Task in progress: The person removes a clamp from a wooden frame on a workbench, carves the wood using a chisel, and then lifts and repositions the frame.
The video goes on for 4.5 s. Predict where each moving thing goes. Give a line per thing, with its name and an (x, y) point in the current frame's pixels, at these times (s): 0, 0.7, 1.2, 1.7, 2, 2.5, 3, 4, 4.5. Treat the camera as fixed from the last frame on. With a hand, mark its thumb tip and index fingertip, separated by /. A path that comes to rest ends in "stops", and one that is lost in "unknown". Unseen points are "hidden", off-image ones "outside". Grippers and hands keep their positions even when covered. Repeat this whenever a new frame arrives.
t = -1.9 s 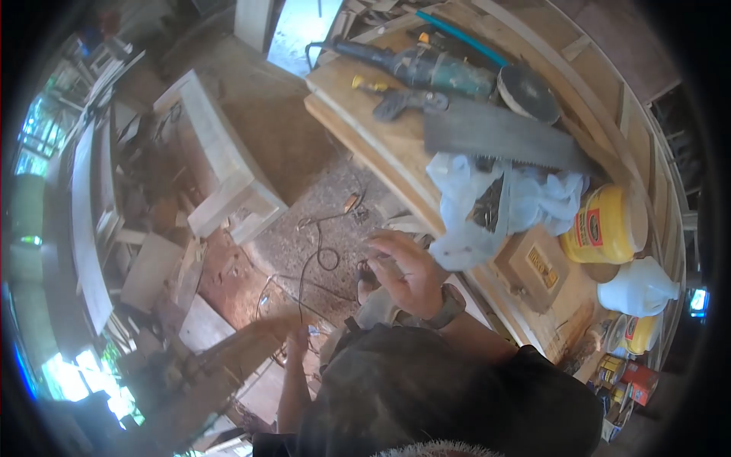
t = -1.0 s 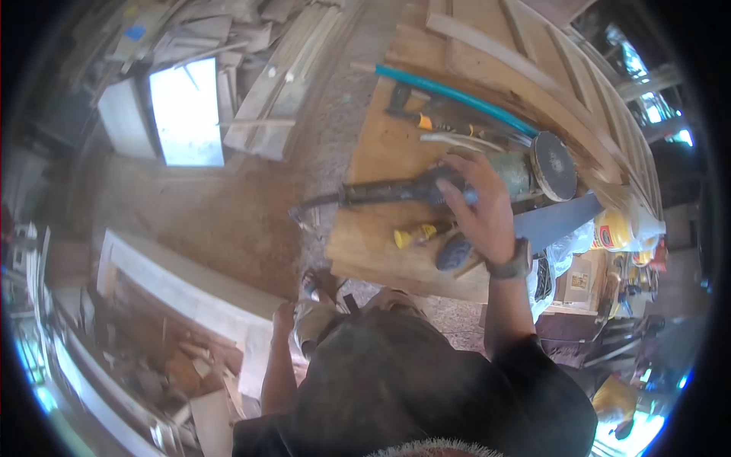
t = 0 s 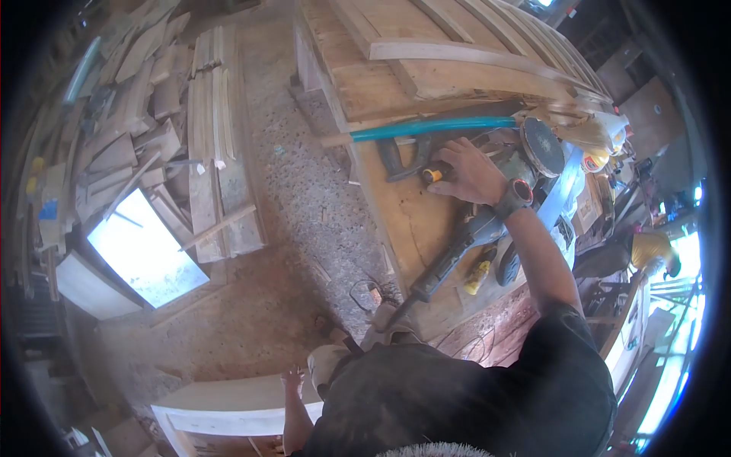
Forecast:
chisel with black and yellow handle: (450, 170) (453, 172) (508, 131) (518, 97) (483, 91) (448, 102) (433, 101) (410, 101) (423, 113)
long wooden frame with crossbars: (491, 29) (491, 29) (491, 29) (491, 29) (429, 4) (427, 5) (416, 8) (418, 9) (411, 9)
left hand: (296, 364)/(296, 359) (277, 209)/(282, 209) (343, 45)/(351, 49) (342, 15)/(357, 23) (346, 22)/(373, 25) stops
right hand: (436, 190)/(438, 161) (433, 184)/(440, 159) (494, 130)/(506, 117) (580, 107)/(568, 99) (532, 100)/(526, 95) (448, 113)/(462, 118) (440, 107)/(447, 114) (411, 106)/(400, 124) (422, 114)/(422, 133)

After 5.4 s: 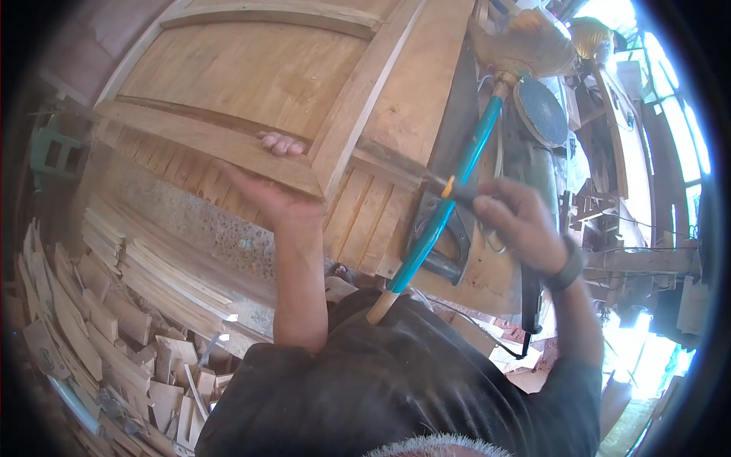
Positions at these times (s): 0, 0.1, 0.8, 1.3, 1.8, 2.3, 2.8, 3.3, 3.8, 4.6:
chisel with black and yellow handle: (449, 187) (437, 195) (443, 116) (443, 105) (492, 119) (364, 67) (220, 70) (153, 72) (137, 77) (132, 79)
long wooden frame with crossbars: (280, 23) (282, 18) outside outside outside (273, 3) (245, 5) (245, 5) outside outside
left hand: (216, 156)/(262, 143) (215, 154)/(260, 141) (216, 143)/(254, 134) (202, 149)/(251, 128) (217, 161)/(264, 139) (221, 167)/(268, 139) (152, 163)/(192, 141) (95, 146)/(110, 136) (91, 120)/(99, 107) (90, 102)/(95, 101)
right hand: (481, 202)/(478, 207) (464, 213)/(459, 218) (479, 147)/(465, 136) (485, 127)/(471, 114) (535, 146)/(520, 128) (416, 103)/(418, 48) (231, 93)/(254, 59) (160, 73)/(177, 63) (144, 76)/(155, 72) (132, 86)/(140, 70)

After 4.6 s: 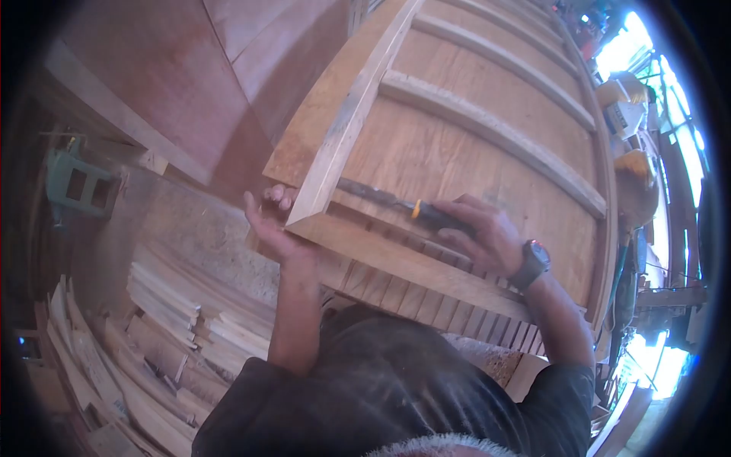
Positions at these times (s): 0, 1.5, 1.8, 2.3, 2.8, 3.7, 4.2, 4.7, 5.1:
chisel with black and yellow handle: (417, 209) (416, 215) (437, 211) (458, 180) (337, 203) (227, 205) (218, 208) (254, 148) (276, 135)
long wooden frame with crossbars: (503, 97) (456, 107) (461, 111) (472, 99) (472, 99) (421, 102) (428, 100) (443, 93) (472, 105)
left hand: (243, 194)/(268, 200) (250, 186)/(267, 208) (251, 186)/(268, 208) (260, 186)/(273, 193) (348, 202)/(338, 179) (207, 204)/(215, 193) (201, 201)/(205, 192) (235, 102)/(242, 119) (274, 89)/(273, 101)
right hand: (447, 236)/(439, 203) (431, 244)/(445, 231) (454, 240)/(460, 210) (489, 228)/(490, 191) (400, 270)/(394, 204) (395, 281)/(394, 234) stops

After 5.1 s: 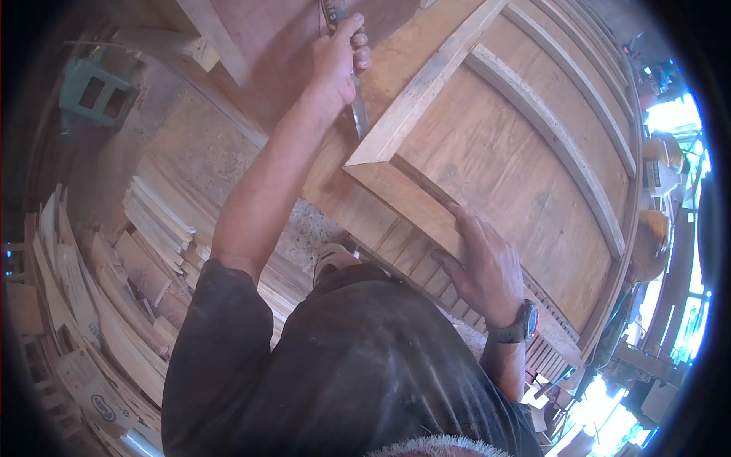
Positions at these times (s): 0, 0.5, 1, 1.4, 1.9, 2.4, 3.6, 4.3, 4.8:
chisel with black and yellow handle: (349, 66) (363, 67) (355, 54) (375, 42) (358, 36) (357, 47) (448, 39) (404, 78) (386, 78)
long wooden frame with crossbars: (565, 114) (574, 120) (574, 122) (575, 116) (572, 120) (569, 118) (601, 129) (603, 140) (608, 174)
left hand: (364, 18)/(357, 29) (385, 21)/(380, 33) (373, 14)/(369, 22) outside/(397, 7) outside (362, 9)/(363, 19) (504, 20)/(499, 12) (424, 88)/(408, 68) (415, 94)/(394, 72)
right hand: (443, 254)/(458, 208) (448, 254)/(462, 208) (449, 255)/(463, 208) (449, 255)/(462, 208) (452, 257)/(463, 206) (458, 255)/(463, 205) (476, 260)/(501, 211) (584, 361)/(588, 348) (583, 380)/(594, 364)

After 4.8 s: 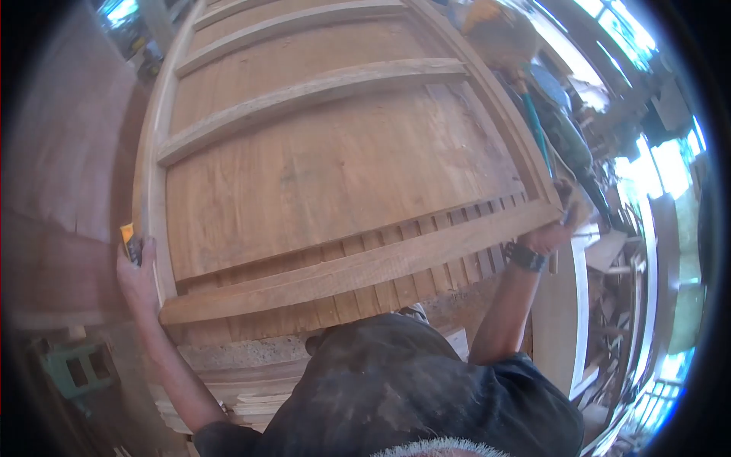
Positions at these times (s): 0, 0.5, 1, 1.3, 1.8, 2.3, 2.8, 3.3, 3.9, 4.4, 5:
chisel with black and yellow handle: (135, 251) (129, 257) (130, 255) (121, 257) (117, 268) (114, 292) (156, 205) (457, 165) (551, 142) (551, 150) (537, 200)
long wooden frame with crossbars: (314, 69) (250, 80) (244, 78) (255, 36) (262, 30) (279, 41) (294, 47) stops
left hand: (152, 239)/(140, 238) (147, 241)/(140, 248) (147, 240)/(141, 248) (136, 239)/(137, 242) (121, 254)/(129, 249) (101, 258)/(104, 259) (184, 207)/(162, 164) (429, 237)/(448, 233) (342, 258)/(339, 217) (285, 254)/(272, 233) (212, 357)/(214, 350)
right hand: (577, 211)/(567, 186) (590, 197)/(584, 180) (623, 197)/(616, 171) (614, 198)/(609, 176) (590, 197)/(584, 181) (567, 206)/(555, 195) (576, 218)/(559, 196) (492, 208)/(460, 186) (540, 157)/(543, 128) (544, 158)/(544, 134) (371, 256)/(371, 209)

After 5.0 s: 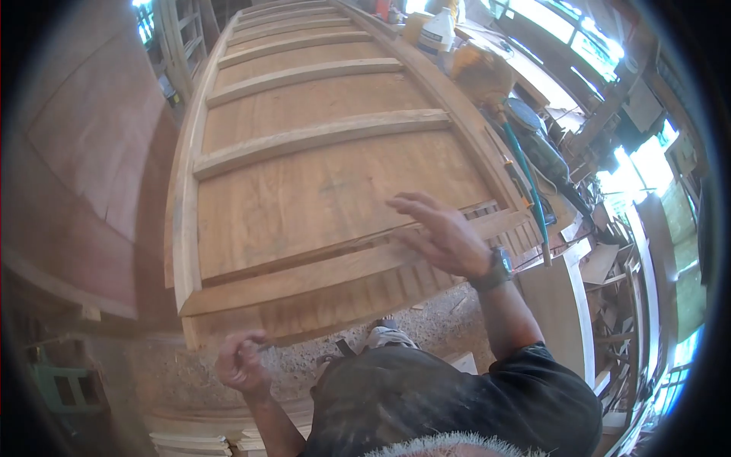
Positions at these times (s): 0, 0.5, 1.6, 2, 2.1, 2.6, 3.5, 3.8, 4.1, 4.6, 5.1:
left hand: (248, 342)/(251, 334) (222, 401)/(224, 396) (285, 428)/(284, 427) (222, 435)/(224, 433) (205, 432)/(208, 430) (156, 388)/(160, 389) (104, 271)/(108, 273) (106, 238)/(110, 239) (109, 244)/(111, 249) (126, 208)/(128, 211) (143, 144)/(145, 147)
right hand: (403, 231)/(400, 198) (288, 268)/(283, 238) (150, 397)/(139, 380) (157, 375)/(153, 361) (170, 366)/(165, 351) (177, 358)/(179, 341) (165, 344)/(174, 344) (143, 287)/(152, 288) (147, 262)/(153, 266) (150, 217)/(156, 220) (159, 171)/(165, 175)

